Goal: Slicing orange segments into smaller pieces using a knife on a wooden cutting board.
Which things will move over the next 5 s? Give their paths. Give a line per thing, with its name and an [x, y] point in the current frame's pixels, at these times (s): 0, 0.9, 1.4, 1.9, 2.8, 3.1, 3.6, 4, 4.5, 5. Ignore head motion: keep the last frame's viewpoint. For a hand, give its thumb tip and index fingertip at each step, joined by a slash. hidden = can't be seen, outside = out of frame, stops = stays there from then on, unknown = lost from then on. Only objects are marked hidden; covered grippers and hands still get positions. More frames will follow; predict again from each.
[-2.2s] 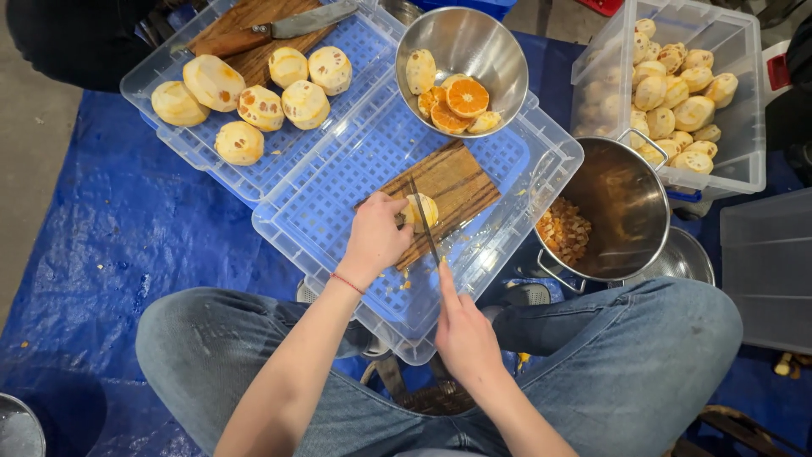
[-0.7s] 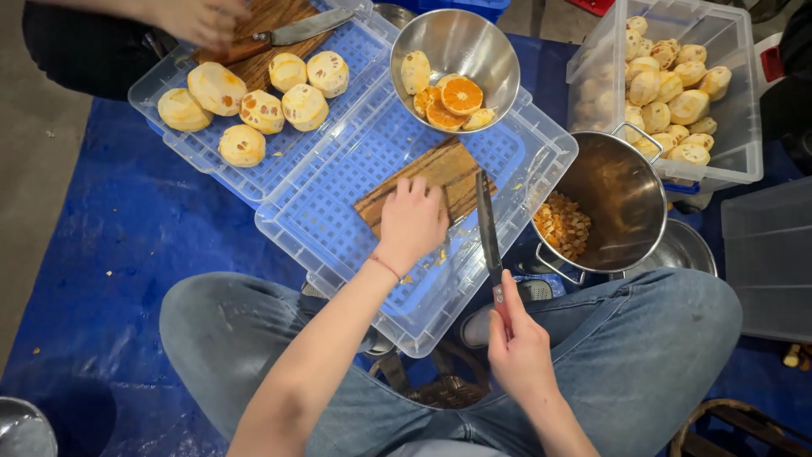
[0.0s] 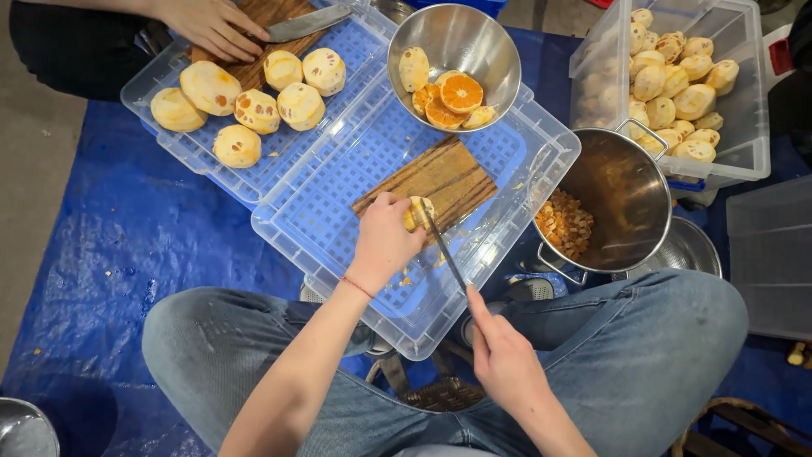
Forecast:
knife with reddish wooden handle: [455, 273] [442, 260] [430, 253] [425, 243] [444, 263] [505, 247] [653, 281] [624, 213] [609, 217] [510, 237]
orange half with bright cut face: [461, 93] [461, 93] [461, 93] [461, 93] [461, 93] [461, 93] [461, 93] [469, 96] [453, 105] [405, 209]
left hand: [418, 229]/[411, 205] [407, 235]/[399, 222] [405, 234]/[398, 221] [407, 232]/[400, 214] [430, 194]/[428, 168] [487, 177]/[490, 164] [567, 160]/[567, 144] [476, 110]/[452, 90] [447, 93]/[443, 93] [394, 212]/[391, 206]
right hand: [475, 333]/[470, 291] [465, 325]/[458, 281] [452, 312]/[443, 268] [447, 303]/[440, 260] [460, 299]/[456, 270] [520, 311]/[517, 273] [649, 355]/[685, 309] [614, 260]/[637, 229] [603, 265]/[623, 237] [528, 307]/[530, 268]

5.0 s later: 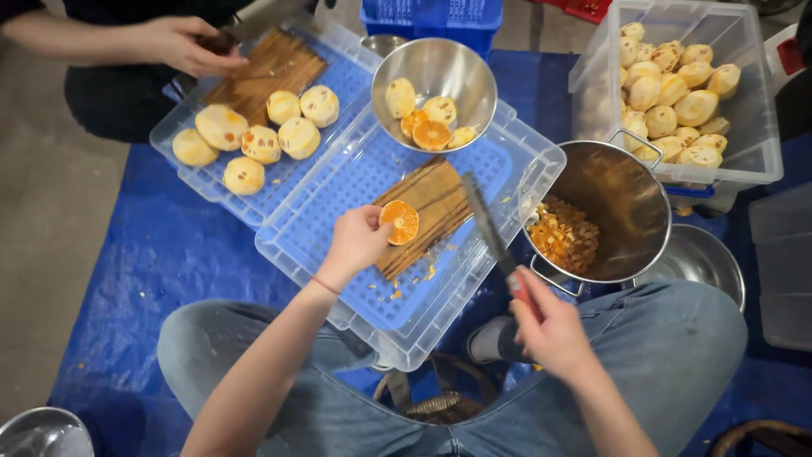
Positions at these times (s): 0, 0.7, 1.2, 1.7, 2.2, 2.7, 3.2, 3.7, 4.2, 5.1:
knife with reddish wooden handle: [496, 244] [414, 253] [416, 275] [408, 259] [411, 262] [410, 280] [406, 268] [402, 260] [401, 258] [462, 278]
left hand: [387, 225]/[385, 219] [394, 250]/[380, 213] [386, 250]/[378, 221] [393, 252]/[379, 222] [396, 253]/[379, 220] [379, 252]/[378, 231] [378, 244]/[366, 219] [394, 245]/[380, 223] [389, 242]/[379, 221] [413, 257]/[386, 206]
right hand: [515, 310]/[516, 273] [434, 307]/[429, 268] [436, 335]/[430, 297] [426, 308]/[421, 269] [430, 316]/[427, 276] [431, 341]/[425, 302] [428, 327]/[421, 287] [425, 314]/[418, 275] [423, 310]/[417, 270] [480, 338]/[478, 295]

